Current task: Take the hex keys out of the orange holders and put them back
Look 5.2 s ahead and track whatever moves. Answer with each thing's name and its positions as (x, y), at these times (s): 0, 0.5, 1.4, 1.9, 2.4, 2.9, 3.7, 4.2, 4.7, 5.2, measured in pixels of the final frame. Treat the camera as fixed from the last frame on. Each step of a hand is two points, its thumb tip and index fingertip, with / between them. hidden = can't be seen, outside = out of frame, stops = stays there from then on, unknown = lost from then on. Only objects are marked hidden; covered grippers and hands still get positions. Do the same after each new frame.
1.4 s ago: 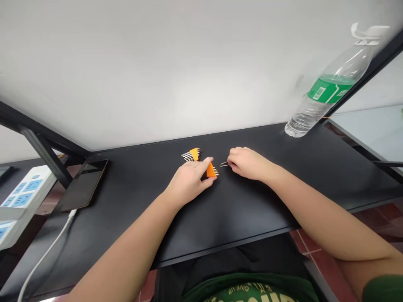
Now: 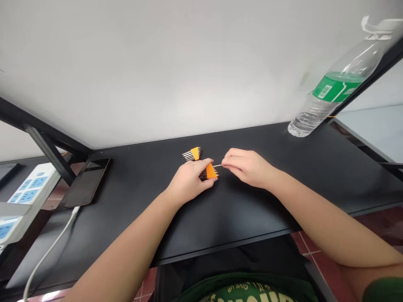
small silver hex key: hidden hidden hidden (226, 162) (226, 159) (217, 165) (216, 165) hidden hidden hidden
thin silver hex key: hidden hidden hidden hidden hidden hidden hidden (228, 160) (227, 162) (220, 163)
left hand: (214, 178)/(214, 163) (216, 179)/(217, 165) (214, 174)/(212, 157) (209, 172)/(206, 156) (211, 175)/(209, 159) (213, 176)/(212, 160) (215, 178)/(217, 163) (214, 176)/(215, 160) stops
right hand: (229, 165)/(223, 170) (223, 170)/(216, 171) (220, 162)/(220, 164) (235, 160)/(234, 165) (234, 160)/(235, 164) (227, 165)/(225, 170) (224, 166)/(217, 172) (233, 161)/(232, 161) (238, 167)/(239, 169) (232, 167)/(233, 172)

